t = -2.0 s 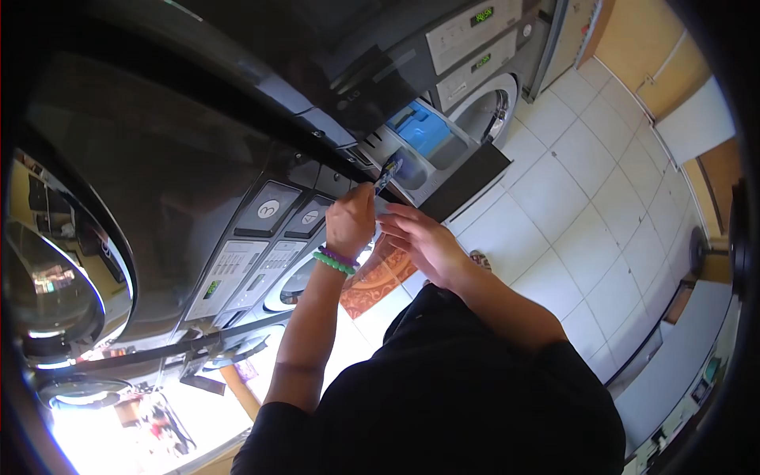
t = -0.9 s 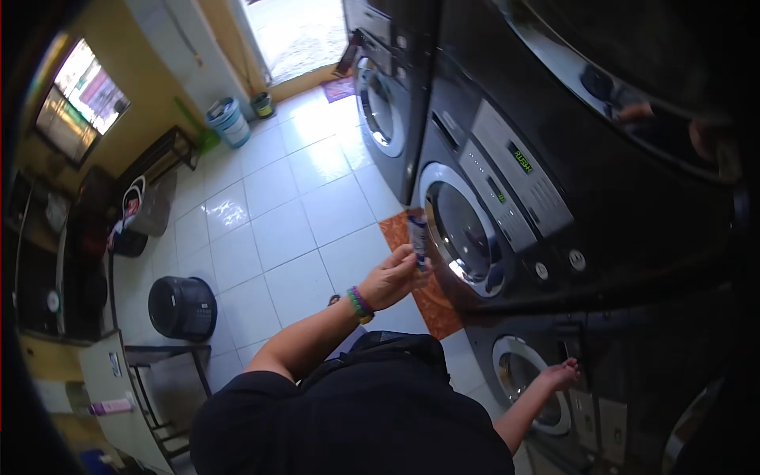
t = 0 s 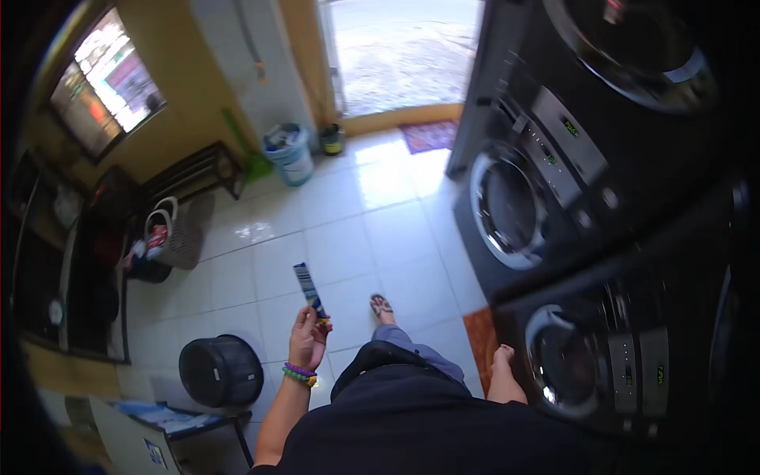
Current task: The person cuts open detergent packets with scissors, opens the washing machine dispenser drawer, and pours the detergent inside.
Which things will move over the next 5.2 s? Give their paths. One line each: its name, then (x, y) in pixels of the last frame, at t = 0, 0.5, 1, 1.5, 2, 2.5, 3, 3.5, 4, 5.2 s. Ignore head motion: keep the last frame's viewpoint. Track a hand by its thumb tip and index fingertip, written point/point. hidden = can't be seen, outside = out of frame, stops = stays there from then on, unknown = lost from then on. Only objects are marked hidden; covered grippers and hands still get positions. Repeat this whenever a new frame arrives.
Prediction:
folded blue detergent packet: (310, 292) (252, 180) (268, 141) (265, 136) hidden hidden hidden hidden hidden hidden
blue and yellow Champion detergent packet: (156, 454) (156, 454) (156, 454) (156, 454) (156, 454) (156, 454) (158, 451) (116, 446) (106, 369) (167, 113)
left hand: (309, 310)/(314, 306) (251, 190)/(256, 192) (213, 182)/(216, 184) (230, 235)/(235, 240) (303, 285)/(306, 283) (328, 355)/(325, 353) (297, 422)/(303, 420) outside (112, 361)/(112, 358) (167, 124)/(166, 119)
right hand: (500, 347)/(498, 346) (259, 176)/(258, 183) (266, 138)/(268, 140) (256, 136)/(257, 130) (184, 240)/(192, 246) (133, 393)/(135, 395) (149, 440)/(149, 433) (119, 432)/(119, 432) (111, 342)/(108, 336) (222, 96)/(224, 94)

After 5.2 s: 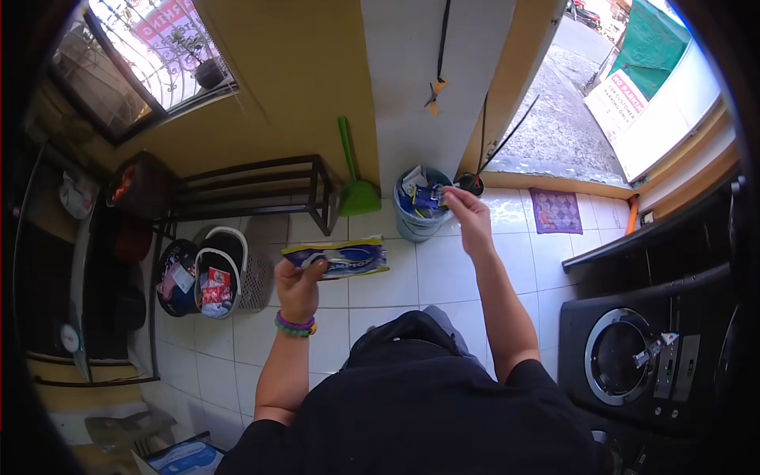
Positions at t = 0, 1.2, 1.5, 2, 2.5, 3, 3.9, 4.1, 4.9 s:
blue and yellow Champion detergent packet: (337, 259) (389, 89) (398, 71) (412, 63) (416, 60) (417, 60) (420, 69) (416, 70) (421, 80)
orange-handled scissors on a black strap: (435, 96) (442, 114) (458, 99) (458, 94) (457, 88) (457, 86) (455, 88) (455, 90) (455, 96)
left hand: (322, 267)/(315, 252) (373, 105)/(370, 97) (384, 81)/(383, 78) (401, 67)/(403, 67) (408, 62)/(410, 63) (410, 62)/(412, 62) (415, 70)/(418, 71) (415, 71)/(418, 71) (419, 80)/(423, 80)
right hand: (449, 198)/(446, 188) (449, 106)/(434, 119) (460, 99)/(456, 108) (459, 98)/(474, 104) (455, 93)/(470, 99) (452, 88)/(470, 98) (450, 90)/(469, 100) (451, 92)/(470, 102) (448, 98)/(467, 108)

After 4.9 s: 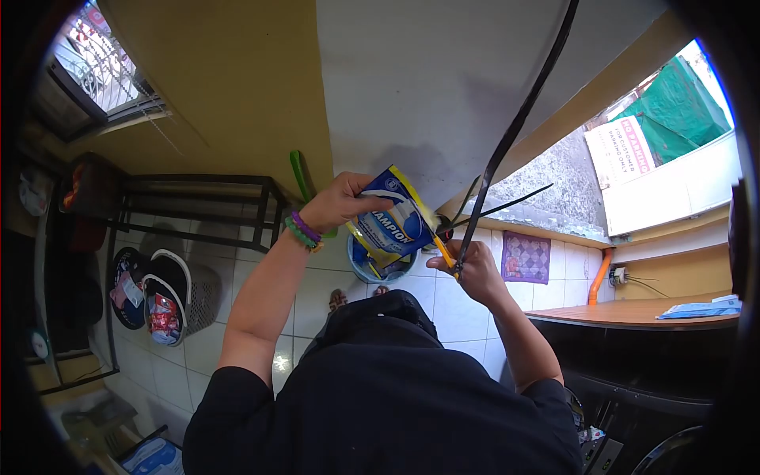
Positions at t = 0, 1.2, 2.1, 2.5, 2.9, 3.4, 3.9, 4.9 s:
blue and yellow Champion detergent packet: (391, 218) (381, 233) (371, 243) (373, 246) (378, 240) (373, 237) (429, 299) outside
orange-handled scissors on a black strap: (439, 243) (394, 243) (377, 230) (386, 225) (424, 217) (477, 240) (486, 317) outside
left hand: (390, 207)/(398, 200) (380, 221)/(385, 220) (374, 220)/(381, 220) (379, 222)/(384, 222) (373, 214)/(377, 212) (358, 205)/(365, 208) (447, 256)/(444, 263) outside
right hand: (426, 264)/(450, 270) (397, 262)/(414, 264) (388, 247)/(394, 254) (390, 240)/(399, 256) (411, 228)/(417, 246) (446, 239)/(434, 247) (435, 287)/(430, 278) outside

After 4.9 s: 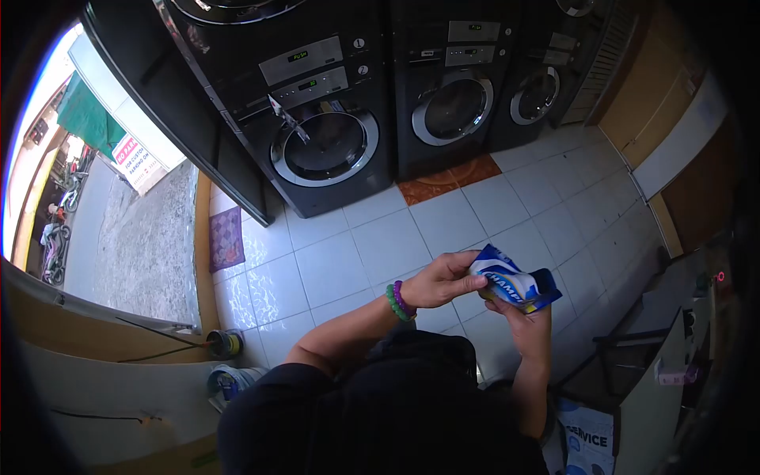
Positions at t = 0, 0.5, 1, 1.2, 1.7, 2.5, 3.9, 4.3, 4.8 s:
washing machine dispenser drawer: (531, 57) (531, 57) (531, 57) (531, 57) (533, 55) (551, 62) stops
blue and yellow Champion detergent packet: (513, 281) (553, 103) (524, 54) (524, 48) (525, 42) (532, 57) stops
left hand: (484, 276)/(503, 262) (534, 92)/(545, 97) (516, 49)/(515, 47) (519, 45)/(516, 43) (518, 36)/(517, 35) (524, 49)/(527, 54) (529, 52)/(528, 51) (531, 51)/(531, 48) (537, 50)/(538, 50)
right hand: (500, 297)/(502, 279) (573, 147)/(575, 143) (575, 94)/(568, 100) (558, 70)/(549, 76) (536, 46)/(530, 53) (540, 70)/(534, 71) (535, 52)/(533, 51) (532, 53)/(528, 51) (535, 59)/(531, 53)

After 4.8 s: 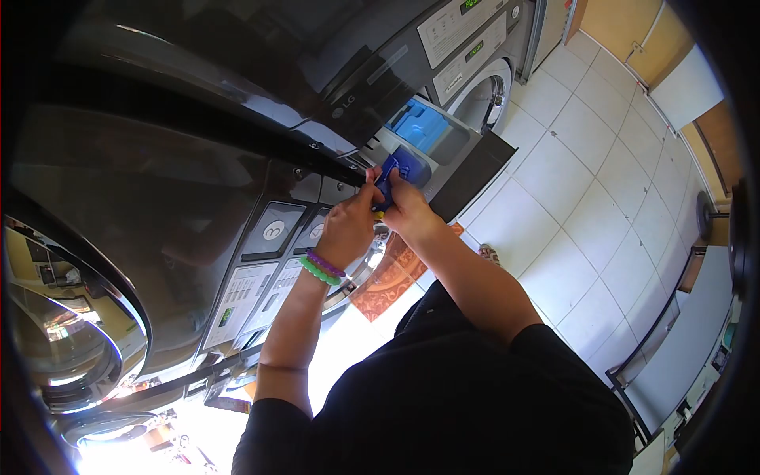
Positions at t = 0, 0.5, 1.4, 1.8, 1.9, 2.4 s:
blue and yellow Champion detergent packet: (389, 178) (382, 177) (387, 179) (387, 187) (387, 191) (383, 194)
left hand: (372, 207)/(377, 193) (360, 196)/(356, 189) (377, 208)/(373, 212) (377, 212)/(372, 223) (378, 213)/(373, 223) (375, 219)/(374, 203)
right hand: (398, 168)/(377, 167) (376, 171)/(376, 165) (386, 180)/(372, 182) (389, 168)/(376, 169) (392, 170)/(384, 170) (389, 168)/(384, 172)

